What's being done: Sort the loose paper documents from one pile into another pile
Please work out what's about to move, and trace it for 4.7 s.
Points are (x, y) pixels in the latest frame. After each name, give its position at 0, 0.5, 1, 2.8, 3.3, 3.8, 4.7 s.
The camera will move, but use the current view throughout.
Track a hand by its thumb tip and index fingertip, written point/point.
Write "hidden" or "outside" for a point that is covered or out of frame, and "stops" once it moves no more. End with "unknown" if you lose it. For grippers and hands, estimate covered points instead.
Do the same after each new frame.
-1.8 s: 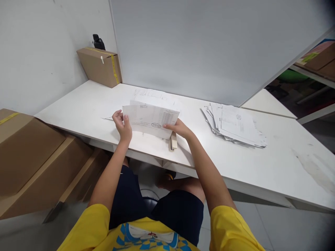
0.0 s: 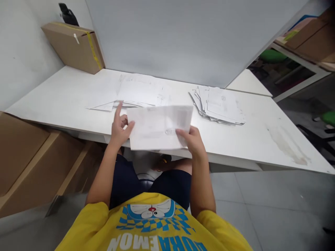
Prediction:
white documents with oval stamp: (159, 128) (184, 151) (184, 150) hidden (227, 112) (224, 113) (224, 113)
white forms with oval stamp: (103, 103) (103, 103) (103, 103) (103, 103) (103, 98) (137, 129) (175, 161)
left hand: (134, 119)/(121, 102) (171, 124)/(176, 122) (169, 124)/(175, 123) unknown
right hand: (175, 128)/(174, 129) (196, 153)/(196, 153) (198, 152)/(198, 151) unknown

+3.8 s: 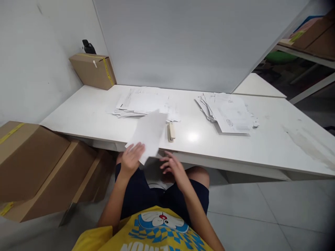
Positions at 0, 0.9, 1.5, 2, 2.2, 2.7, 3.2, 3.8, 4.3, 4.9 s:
white forms with oval stamp: (148, 135) (186, 164) (190, 160) (179, 163) (171, 146) (133, 127) (134, 128) (173, 158) (197, 158) (197, 152)
left hand: (138, 155)/(145, 148) (172, 178)/(171, 178) (166, 158)/(164, 155) (161, 160)/(151, 152) (148, 145)/(126, 130) (108, 121)/(108, 118) (110, 120)/(113, 122) (146, 154)/(145, 157) (169, 137)/(173, 131) (166, 139)/(178, 133)
right hand: (172, 158)/(168, 154) (201, 170)/(181, 155) (198, 165)/(184, 157) (200, 168)/(189, 162) (204, 162)/(194, 148) (150, 132)/(152, 128) (154, 132)/(154, 130) (196, 166)/(196, 163) (222, 168)/(223, 163) (222, 161)/(221, 156)

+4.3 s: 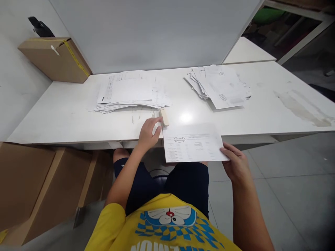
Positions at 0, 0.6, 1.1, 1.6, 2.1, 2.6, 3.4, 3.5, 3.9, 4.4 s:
white forms with oval stamp: (193, 143) (192, 137) (219, 120) (226, 84) (221, 81) stops
white sheets with narrow printed table: hidden hidden hidden hidden hidden (136, 91) (134, 96) (133, 96) (128, 84) (162, 93)
left hand: (160, 128)/(164, 119) (158, 129)/(170, 121) (158, 127)/(169, 116) (159, 127)/(166, 116) (162, 128)/(167, 117) (144, 110)/(147, 100) (131, 103)/(134, 100) (122, 99)/(124, 96) (117, 98)/(117, 94) (154, 105)/(152, 105)
right hand: (219, 147)/(218, 142) (218, 140)/(216, 136) (246, 130)/(247, 125) (227, 97)/(231, 93) (215, 101)/(212, 94) (223, 100)/(221, 95) (223, 103)/(219, 101) (221, 103)/(216, 101) (164, 99)/(160, 95) (186, 114)/(174, 108)

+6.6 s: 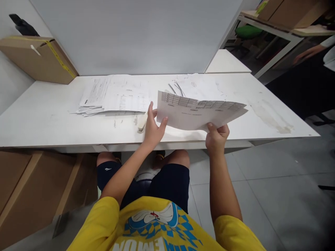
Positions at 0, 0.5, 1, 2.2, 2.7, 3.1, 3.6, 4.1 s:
white sheets with narrow printed table: (198, 114) (190, 121) (172, 144) (169, 146) (184, 121) (194, 106) (203, 90) (199, 92)
left hand: (166, 118)/(151, 102) (164, 124)/(159, 113) (144, 124)/(145, 113) (147, 126)/(151, 126) (146, 123)/(151, 123) (146, 123)/(151, 123) (135, 116)/(137, 110) (124, 114)/(128, 110)
right hand: (207, 125)/(210, 117) (201, 128)/(202, 121) (191, 144)/(190, 138) (183, 146)/(183, 141) unknown

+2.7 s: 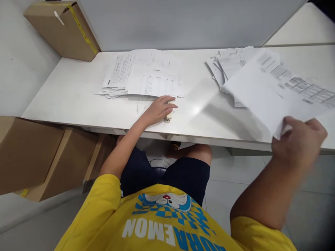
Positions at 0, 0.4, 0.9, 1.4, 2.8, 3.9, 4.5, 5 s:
white sheets with narrow printed table: (221, 111) (238, 92) (257, 70) stops
white printed invoice sheets: (155, 80) (155, 80) (155, 80) (154, 82) (176, 76) (197, 143) (199, 141) (199, 140)
left hand: (174, 109)/(177, 109) (173, 110)/(177, 109) (160, 100)/(162, 92) (147, 96)/(152, 92) (158, 100)/(150, 75) (170, 107)/(173, 89) (174, 110)/(181, 107) (174, 110)/(181, 109)

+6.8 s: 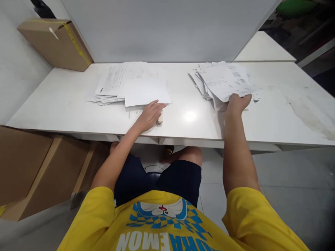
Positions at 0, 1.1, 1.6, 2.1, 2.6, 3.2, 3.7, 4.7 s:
white printed invoice sheets: (147, 91) (101, 78) (129, 84) (161, 99) (207, 110) (206, 117) (185, 148) (186, 141)
left hand: (161, 112)/(167, 106) (102, 102)/(109, 107) (119, 104)/(120, 103) (149, 115)/(144, 105) (185, 112)/(179, 102) (185, 113)/(180, 105) (159, 134)/(158, 118) (155, 126)/(164, 119)
right hand: (233, 95)/(237, 85) (161, 103)/(160, 94) (143, 87)/(142, 84) (189, 106)/(190, 95) (229, 113)/(232, 110) (221, 121)/(220, 116) (206, 146)/(202, 141) (204, 141)/(202, 138)

